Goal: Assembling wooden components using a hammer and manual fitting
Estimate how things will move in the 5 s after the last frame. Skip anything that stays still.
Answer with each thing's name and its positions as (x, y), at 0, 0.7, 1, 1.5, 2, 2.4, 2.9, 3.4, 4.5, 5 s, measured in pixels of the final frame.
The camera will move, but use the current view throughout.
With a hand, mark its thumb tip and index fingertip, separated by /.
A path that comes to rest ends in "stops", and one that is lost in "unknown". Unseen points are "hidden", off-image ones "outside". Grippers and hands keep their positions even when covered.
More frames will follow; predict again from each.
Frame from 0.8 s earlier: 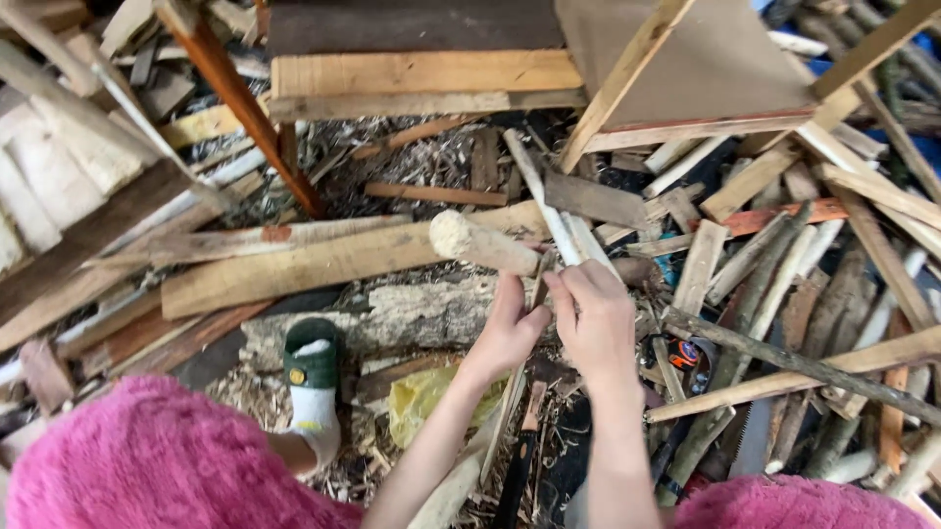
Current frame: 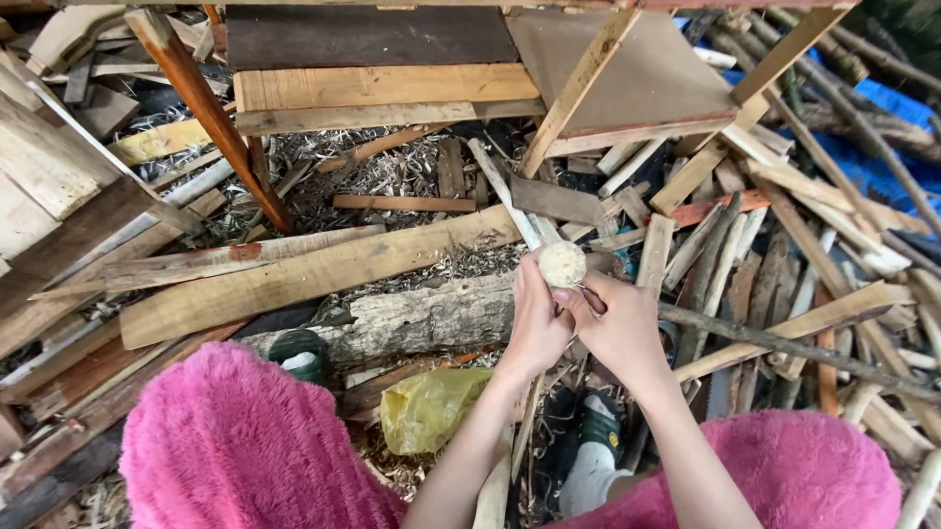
wooden frame of pale poles with a flat brace: (541, 353) (533, 333) (534, 332) (517, 337) (514, 341) (517, 352) (521, 357) (542, 349) (532, 345) (490, 333)
left hand: (567, 310)/(555, 248) (547, 290)/(522, 237) (534, 305)/(516, 261) (521, 294)/(515, 266) (529, 293)/(524, 280) (529, 287)/(516, 276) (541, 288)/(519, 228) (561, 291)/(541, 236) (546, 296)/(523, 251) (493, 285)/(484, 268)
right hand: (561, 295)/(594, 318) (555, 254)/(548, 259) (553, 251)/(559, 256) (540, 256)/(542, 269) (538, 264)/(536, 285) (544, 264)/(535, 280) (557, 248)/(546, 272) (575, 246)/(566, 275) (565, 243)/(556, 272) (672, 240)/(665, 237)

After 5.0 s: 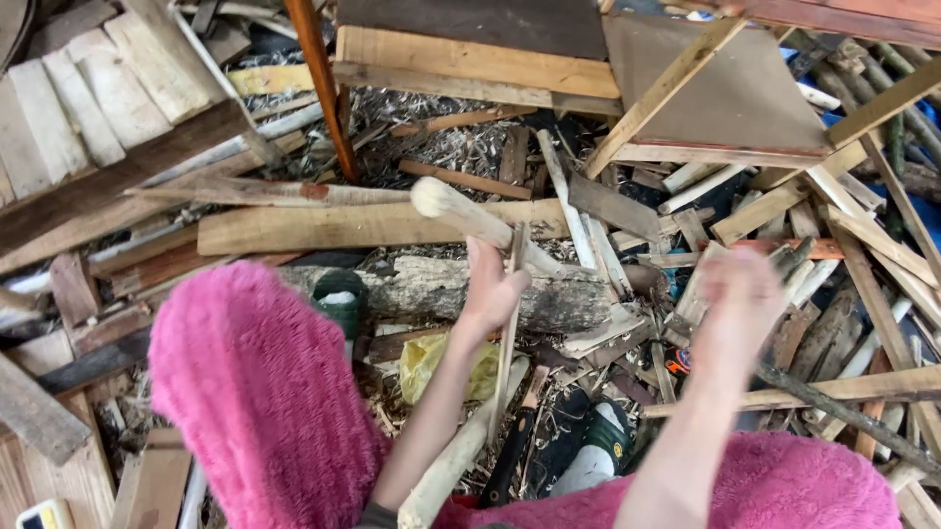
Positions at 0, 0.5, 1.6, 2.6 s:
wooden frame of pale poles with a flat brace: (510, 323) (509, 320) (532, 255) (516, 218)
left hand: (523, 276)/(519, 259) (493, 231)/(497, 199) (569, 92)/(591, 107) (321, 133)/(422, 84)
right hand: (719, 266)/(712, 262) (541, 295)/(517, 308) (596, 304)/(567, 298) (588, 312)/(557, 310)

